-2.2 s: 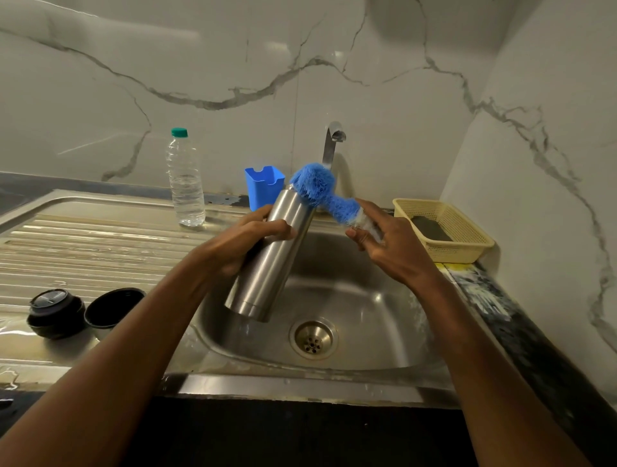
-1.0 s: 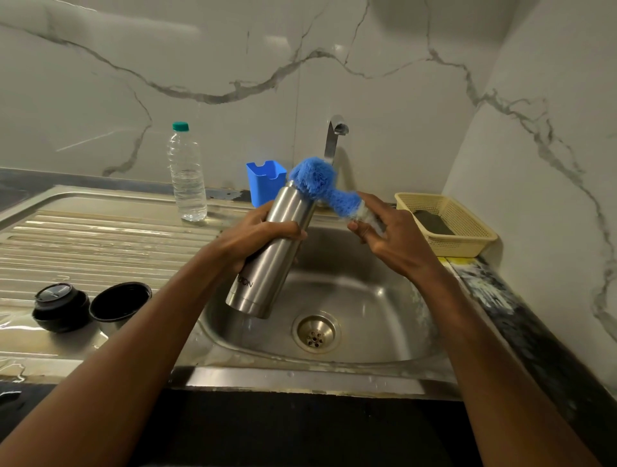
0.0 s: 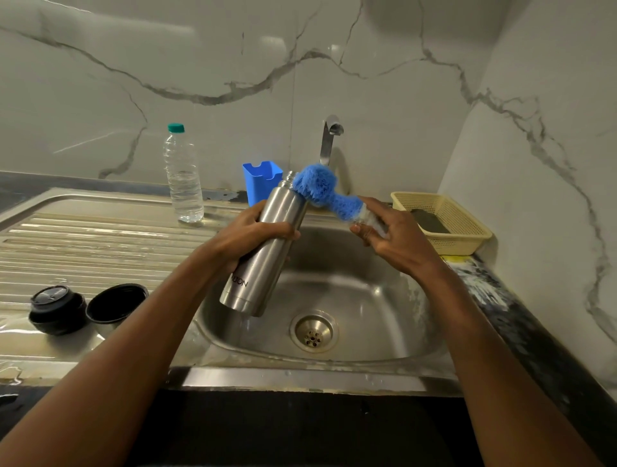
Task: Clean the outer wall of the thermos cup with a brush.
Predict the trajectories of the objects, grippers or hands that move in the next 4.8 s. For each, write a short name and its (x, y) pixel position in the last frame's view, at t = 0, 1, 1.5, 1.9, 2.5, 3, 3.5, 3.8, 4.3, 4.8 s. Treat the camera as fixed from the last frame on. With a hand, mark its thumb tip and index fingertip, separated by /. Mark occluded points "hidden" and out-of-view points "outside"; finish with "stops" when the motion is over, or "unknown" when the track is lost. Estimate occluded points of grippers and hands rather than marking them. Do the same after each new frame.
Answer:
stainless steel thermos: (266, 246) (271, 252) (275, 245) (266, 250) (264, 247) (264, 247) (273, 261) (267, 252) (273, 261) (278, 252)
blue and white bottle brush: (347, 206) (342, 207) (346, 201) (343, 205) (345, 205) (349, 208) (338, 210) (343, 211) (335, 211) (342, 205)
left hand: (295, 240)/(285, 214) (301, 244)/(291, 217) (298, 229)/(294, 216) (295, 235)/(290, 223) (291, 229)/(285, 214) (293, 232)/(288, 213) (306, 248)/(299, 226) (299, 239)/(290, 217) (305, 248)/(295, 224) (299, 233)/(295, 218)

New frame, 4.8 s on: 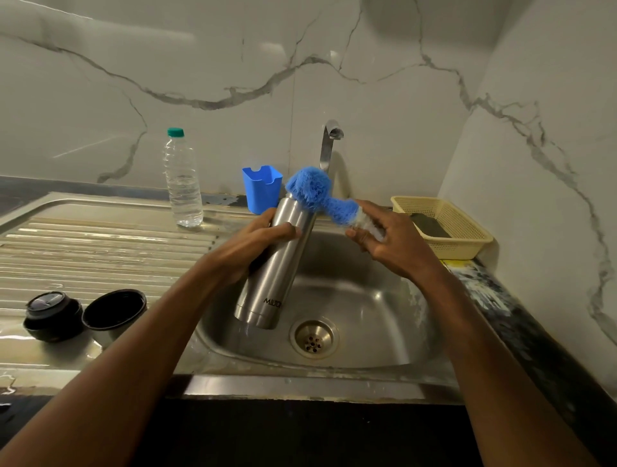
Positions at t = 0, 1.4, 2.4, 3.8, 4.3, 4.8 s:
stainless steel thermos: (278, 257) (270, 264) (277, 261) (262, 257) stops
left hand: (299, 237)/(295, 223) (307, 245)/(290, 219) (304, 241)/(298, 227) (303, 243)/(278, 217) (294, 240)/(274, 211) (294, 247)/(278, 209)
right hand: (347, 230)/(348, 196) (355, 234)/(354, 204) (349, 231)/(347, 202) (353, 234)/(351, 204) (355, 237)/(351, 208) (341, 236)/(338, 210)

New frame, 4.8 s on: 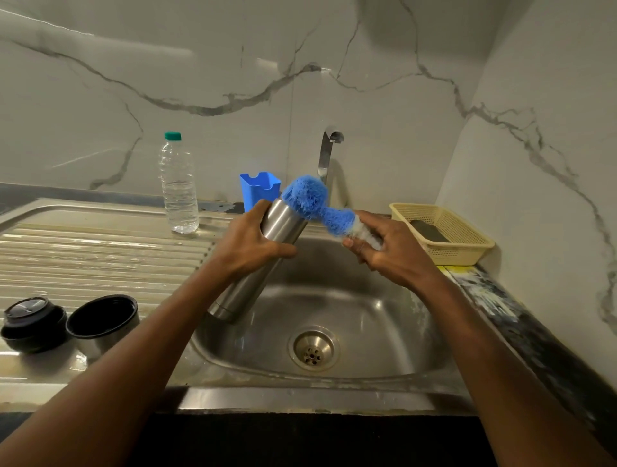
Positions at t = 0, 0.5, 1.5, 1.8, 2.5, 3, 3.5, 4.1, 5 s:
blue and white bottle brush: (339, 221) (352, 210) (322, 232) (328, 223) (328, 221) (325, 224) (314, 253) (332, 221) (324, 229)
left hand: (295, 250)/(278, 212) (294, 228)/(275, 214) (269, 194)/(281, 222) (274, 198)/(284, 226) (270, 196)/(280, 224) (269, 195)/(282, 222) (268, 199)/(279, 226) (276, 199)/(285, 226) (270, 197)/(281, 226)
right hand: (344, 239)/(340, 212) (357, 224)/(354, 211) (329, 253)/(322, 214) (332, 242)/(332, 203) (330, 242)/(330, 202) (330, 246)/(328, 207) (327, 274)/(315, 239) (335, 240)/(336, 203) (327, 248)/(325, 208)

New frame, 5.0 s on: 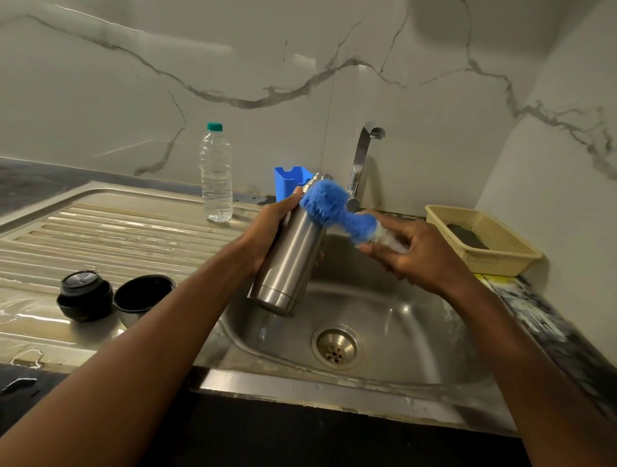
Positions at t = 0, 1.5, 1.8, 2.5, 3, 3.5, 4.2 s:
stainless steel thermos: (294, 248) (283, 234) (294, 244) (289, 237) (287, 245) (289, 245) (288, 253)
blue and white bottle brush: (360, 226) (333, 277) (342, 258) (330, 274) (338, 257) (339, 253) (341, 249)
left hand: (307, 191)/(314, 221) (281, 184)/(293, 209) (293, 198)/(300, 217) (301, 190)/(303, 219) stops
right hand: (362, 246)/(362, 205) (350, 293)/(329, 257) (351, 278)/(339, 239) (348, 289)/(326, 252) (349, 280)/(333, 242) (347, 280)/(333, 243) (348, 271)/(338, 236)

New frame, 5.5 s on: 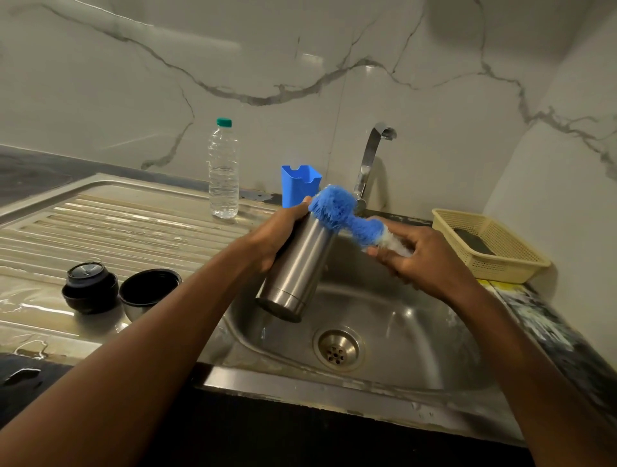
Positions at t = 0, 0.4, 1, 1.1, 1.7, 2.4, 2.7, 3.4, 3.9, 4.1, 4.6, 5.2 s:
stainless steel thermos: (304, 255) (308, 252) (304, 253) (306, 252) (312, 244) (309, 246) (307, 245) (309, 246) (305, 248) (307, 247) (306, 247) (303, 239)
blue and white bottle brush: (367, 231) (376, 224) (371, 233) (376, 225) (383, 219) (375, 230) (370, 235) (374, 225) (358, 249) (368, 232) (360, 239) (347, 264)
left hand: (317, 199)/(321, 228) (320, 198)/(323, 230) (322, 197)/(325, 229) (323, 200)/(323, 227) (325, 204)/(328, 224) (324, 202)/(325, 224) (323, 202)/(326, 224) (320, 200)/(322, 223) (318, 199)/(321, 222) (321, 199)/(324, 218) (315, 198)/(320, 224) (305, 195)/(311, 216)
right hand: (368, 253)/(366, 218) (374, 247)/(373, 220) (375, 249)/(373, 217) (377, 243)/(378, 213) (381, 236)/(384, 206) (380, 245)/(379, 215) (375, 253)/(370, 223) (371, 249)/(371, 220) (365, 268)/(357, 239) (369, 251)/(369, 216) (359, 261)/(357, 223) (359, 282)/(345, 244)

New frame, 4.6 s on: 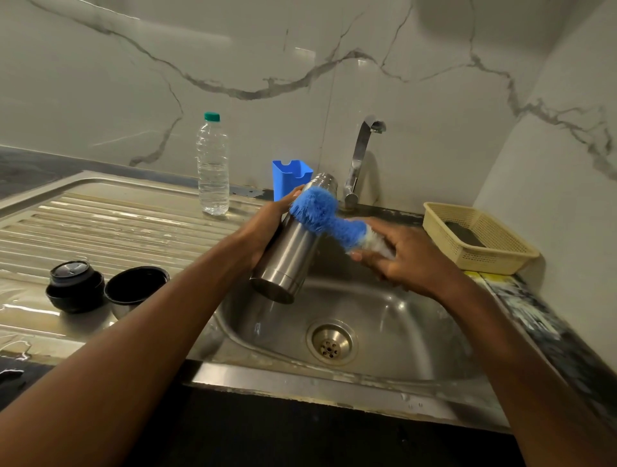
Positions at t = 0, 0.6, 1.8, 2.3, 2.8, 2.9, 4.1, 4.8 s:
stainless steel thermos: (296, 242) (293, 234) (294, 227) (294, 232) (291, 230) (291, 230) (296, 235) (296, 240)
blue and white bottle brush: (350, 233) (337, 258) (340, 249) (336, 259) (329, 270) (336, 254) (331, 263) (340, 248)
left hand: (305, 193)/(310, 218) (294, 189)/(301, 211) (300, 183)/(303, 212) (304, 184)/(305, 211) (296, 183)/(300, 212) (293, 183)/(300, 213) (297, 189)/(299, 210) (303, 193)/(309, 215)
right hand: (349, 255)/(347, 217) (349, 275)/(335, 238) (350, 270)/(337, 239) (350, 278)/(334, 246) (347, 285)/(330, 255) (348, 274)/(336, 240) (345, 282)/(329, 245) (346, 272)/(336, 238)

